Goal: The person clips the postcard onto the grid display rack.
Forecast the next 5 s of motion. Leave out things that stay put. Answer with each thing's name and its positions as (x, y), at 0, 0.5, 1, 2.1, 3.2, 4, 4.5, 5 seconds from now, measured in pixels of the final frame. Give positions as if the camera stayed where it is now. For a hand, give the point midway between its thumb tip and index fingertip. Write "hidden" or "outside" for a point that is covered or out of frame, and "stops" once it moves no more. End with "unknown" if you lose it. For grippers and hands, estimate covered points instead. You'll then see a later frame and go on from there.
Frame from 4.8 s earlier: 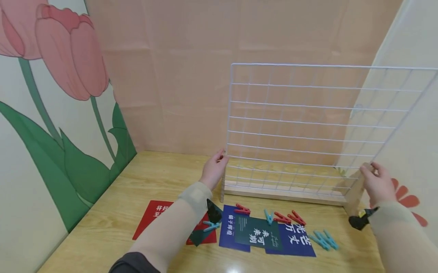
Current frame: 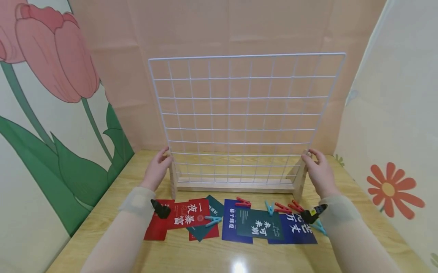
teal clothespin: (320, 227) (320, 227) (320, 227) (320, 227) (316, 218) hidden hidden hidden
left hand: (178, 151) (178, 151) (178, 151) (176, 177) (200, 206) (220, 207) (247, 212) (273, 213)
right hand: (315, 151) (316, 150) (316, 150) (319, 179) (323, 219) (327, 218) stops

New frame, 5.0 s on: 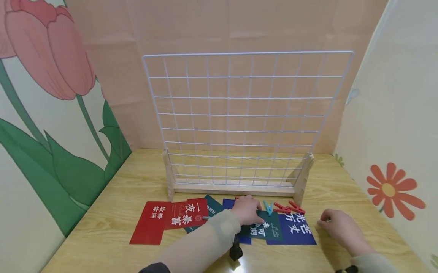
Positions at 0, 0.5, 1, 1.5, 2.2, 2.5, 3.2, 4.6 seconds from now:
dark green postcard (未来可期): (259, 225) (260, 231) (258, 231) (257, 230) (258, 232) (268, 225) (238, 195) (187, 148)
teal clothespin: hidden hidden hidden hidden hidden hidden (294, 196) (225, 147)
left hand: (272, 217) (275, 225) (274, 220) (272, 221) (277, 211) (274, 198) (235, 171) (178, 130)
right hand: (328, 223) (327, 223) (328, 222) (328, 222) (330, 222) (330, 215) (303, 187) (236, 139)

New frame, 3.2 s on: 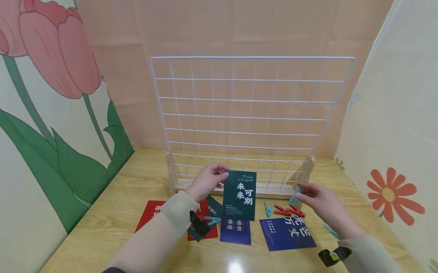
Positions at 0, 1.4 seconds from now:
dark green postcard (未来可期): (240, 196) (190, 148)
teal clothespin: (295, 197) (230, 147)
left hand: (237, 172) (182, 130)
right hand: (303, 189) (239, 140)

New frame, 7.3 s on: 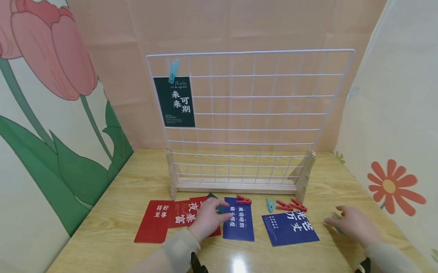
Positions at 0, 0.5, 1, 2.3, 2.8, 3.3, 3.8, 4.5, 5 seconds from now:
navy blue postcard (玻璃晴朗 橘子辉煌): (238, 218) (238, 219) (239, 220) (241, 234) (240, 225) (246, 216) (250, 196) (233, 168) (225, 141)
teal clothespin: (337, 224) (334, 220) hidden (332, 217) (331, 216) (328, 209) (313, 191) (285, 163) (274, 140)
left hand: (239, 210) (247, 213) (253, 212) (255, 218) (254, 200) (248, 192) (238, 184) (216, 156) (207, 132)

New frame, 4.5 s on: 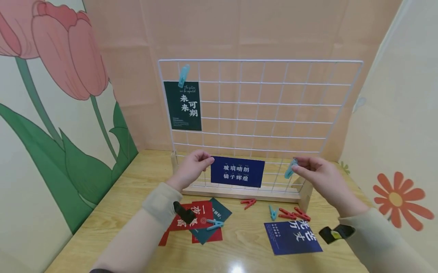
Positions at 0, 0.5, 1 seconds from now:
navy blue postcard (玻璃晴朗 橘子辉煌): (237, 172) (231, 145) (233, 122)
teal clothespin: (291, 169) (281, 146) (273, 121)
left hand: (221, 160) (213, 135) (214, 112)
right hand: (301, 163) (292, 139) (283, 114)

